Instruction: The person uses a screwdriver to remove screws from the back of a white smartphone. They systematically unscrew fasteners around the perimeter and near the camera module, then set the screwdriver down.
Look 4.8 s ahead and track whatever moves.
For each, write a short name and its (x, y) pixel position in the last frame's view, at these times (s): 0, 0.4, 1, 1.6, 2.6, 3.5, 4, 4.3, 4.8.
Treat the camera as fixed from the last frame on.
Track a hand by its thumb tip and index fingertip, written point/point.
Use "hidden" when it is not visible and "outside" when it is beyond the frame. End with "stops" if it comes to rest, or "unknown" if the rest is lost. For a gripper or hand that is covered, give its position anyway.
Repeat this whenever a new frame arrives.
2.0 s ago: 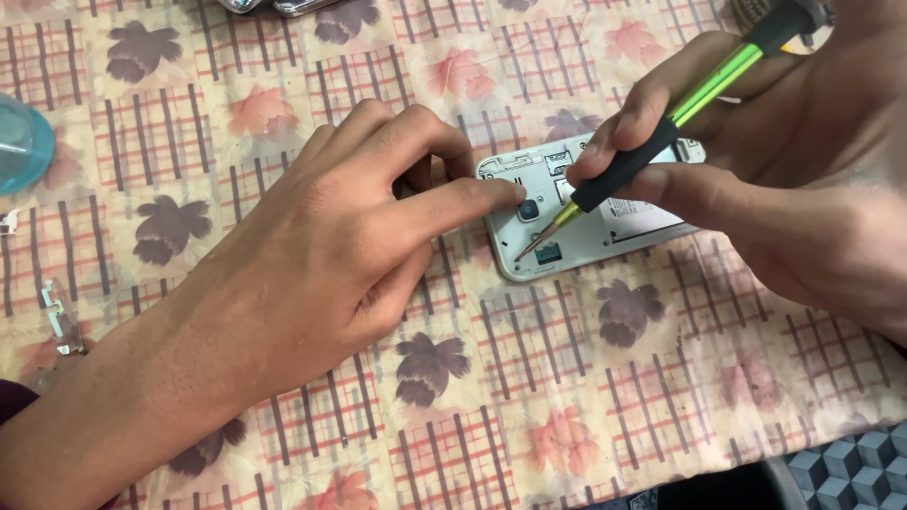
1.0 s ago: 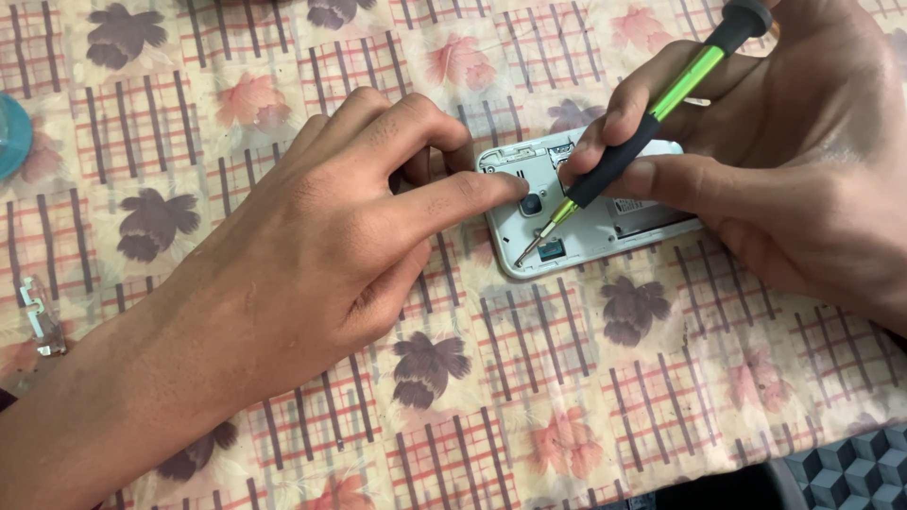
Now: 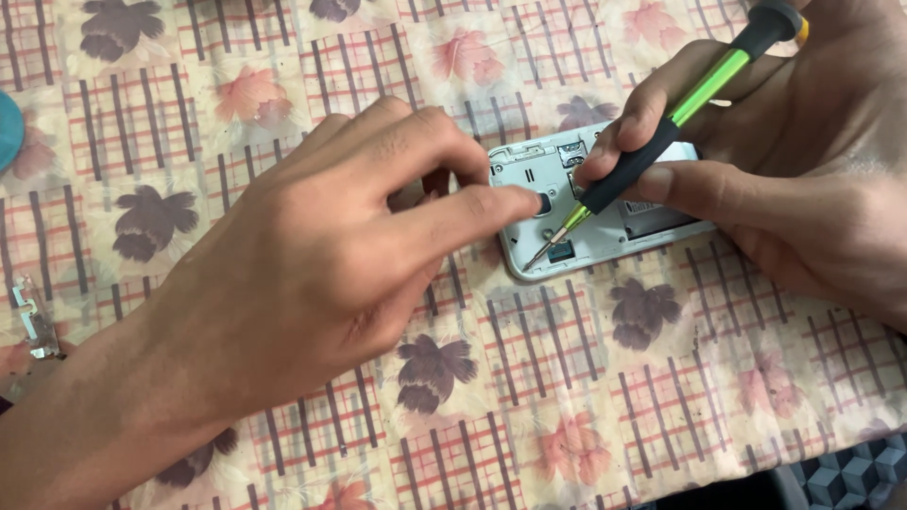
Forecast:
green and black screwdriver: (669, 127) (675, 126) (687, 207) (614, 280) (619, 254) (664, 190) (644, 226) (747, 64) (672, 75)
left hand: (453, 239)/(511, 206) (469, 253)/(494, 255) (424, 243)/(521, 216) (422, 256)/(523, 212) (444, 244)/(532, 214) (427, 252)/(539, 207) (441, 247)/(521, 214) (436, 240)/(526, 214) (436, 235)/(523, 207)
right hand: (659, 147)/outside (660, 155)/(672, 51) (655, 294)/(720, 92) (628, 331)/(654, 235) (657, 303)/(690, 249) (666, 268)/(830, 62) (671, 307)/(793, 88) (677, 158)/(784, 20) (665, 159)/(694, 94)

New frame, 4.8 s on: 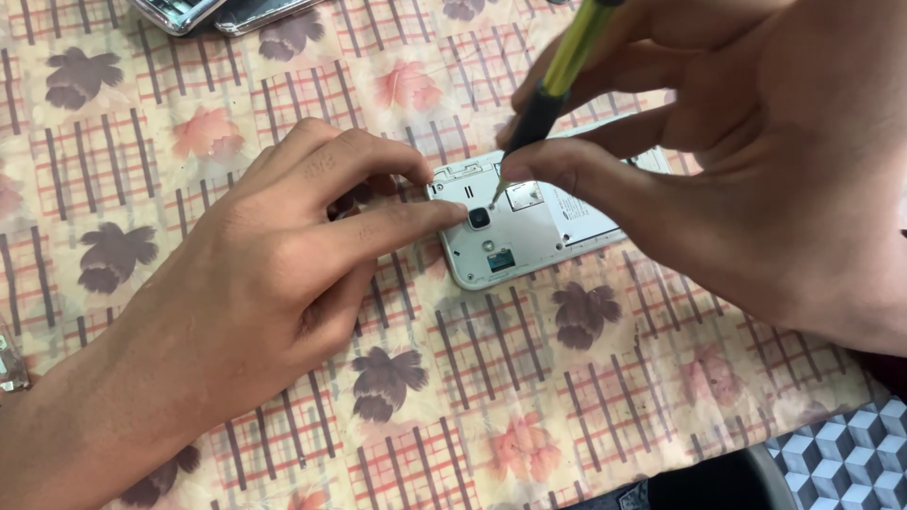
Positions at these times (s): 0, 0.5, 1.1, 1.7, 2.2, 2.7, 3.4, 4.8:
green and black screwdriver: (550, 92) (566, 84) (565, 69) (564, 76) (571, 86) (533, 89) (557, 65) (549, 72)
right hand: (558, 167)/(569, 108) (520, 135)/outside (564, 158)/outside (554, 174)/outside (568, 162)/outside (556, 183)/outside (569, 152)/outside (551, 135)/(584, 21)

